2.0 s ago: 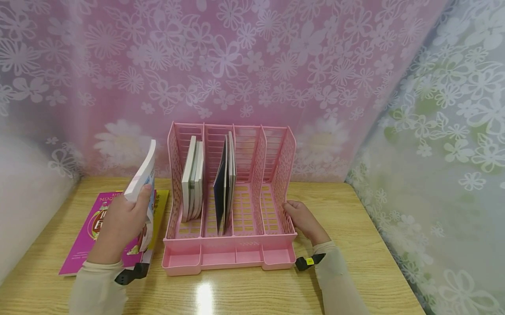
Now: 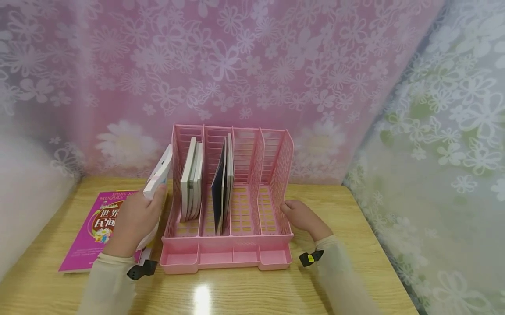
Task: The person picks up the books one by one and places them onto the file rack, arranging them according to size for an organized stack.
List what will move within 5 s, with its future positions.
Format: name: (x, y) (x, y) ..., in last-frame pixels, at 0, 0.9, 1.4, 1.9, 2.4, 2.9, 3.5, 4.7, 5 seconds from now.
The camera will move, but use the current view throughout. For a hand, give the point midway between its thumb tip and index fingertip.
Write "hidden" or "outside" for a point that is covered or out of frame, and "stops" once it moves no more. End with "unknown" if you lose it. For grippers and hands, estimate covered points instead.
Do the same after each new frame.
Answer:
white book with blue back panel: (160, 191) (142, 188) (140, 185) (142, 190) (144, 191) (147, 190) (149, 189) (145, 186) (127, 177)
left hand: (167, 195) (143, 190) (138, 185) (140, 189) (144, 194) (144, 190) (141, 175) (148, 191) (128, 186)

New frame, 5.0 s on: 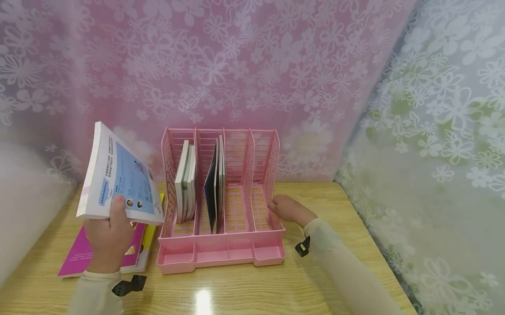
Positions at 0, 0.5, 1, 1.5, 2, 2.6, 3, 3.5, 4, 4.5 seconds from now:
white book with blue back panel: (122, 179) (112, 178) (167, 202) (223, 189) (233, 177) (245, 179) (246, 181) (245, 181) (248, 179) (249, 177)
left hand: (123, 188) (109, 205) (158, 225) (222, 196) (241, 192) (251, 192) (251, 186) (254, 191) stops

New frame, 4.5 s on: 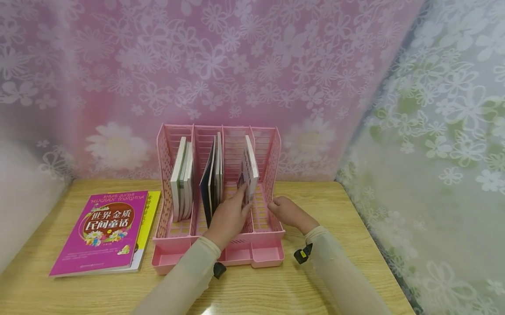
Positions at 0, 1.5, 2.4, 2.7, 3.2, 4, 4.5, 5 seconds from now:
left hand: (255, 193) (166, 209) (169, 213) (164, 212) (143, 217) (145, 231) (140, 227) (136, 222)

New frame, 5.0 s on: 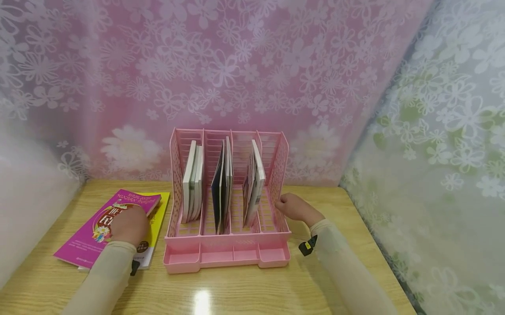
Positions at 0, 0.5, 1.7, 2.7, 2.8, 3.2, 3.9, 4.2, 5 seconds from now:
magenta book: (111, 227) (110, 218) (136, 189) (126, 195) (126, 195) (127, 194) (132, 194) (131, 182) (130, 168)
left hand: (146, 221) (140, 209) (145, 194) (129, 191) (126, 187) (122, 184) (123, 181) (118, 175) (115, 167)

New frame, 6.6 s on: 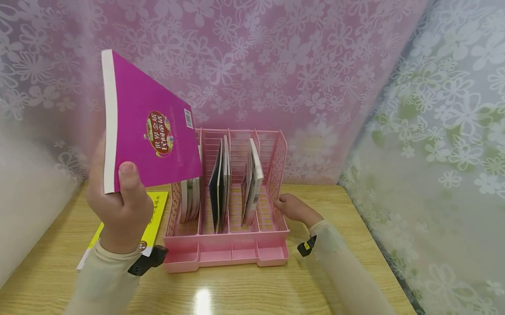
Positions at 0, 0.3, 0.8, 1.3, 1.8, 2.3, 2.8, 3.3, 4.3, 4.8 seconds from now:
magenta book: (154, 131) (179, 128) (226, 148) (242, 163) (246, 174) (249, 176) (250, 175) (249, 173) (251, 177) (249, 181)
left hand: (134, 145) (156, 143) (215, 158) (239, 167) (250, 174) (256, 176) (257, 175) (257, 170) (259, 179) (256, 184)

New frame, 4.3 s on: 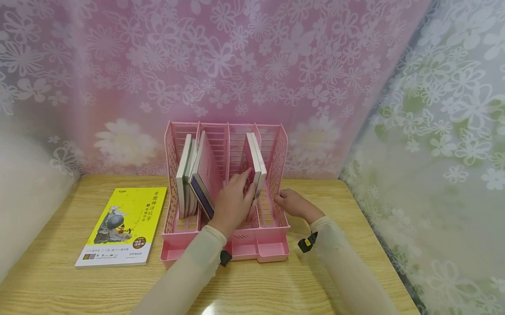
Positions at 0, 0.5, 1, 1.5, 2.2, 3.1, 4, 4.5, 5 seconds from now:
left hand: (259, 175) (256, 180) (202, 173) (159, 187) (173, 205) (175, 205) (157, 215) (161, 220) (160, 224)

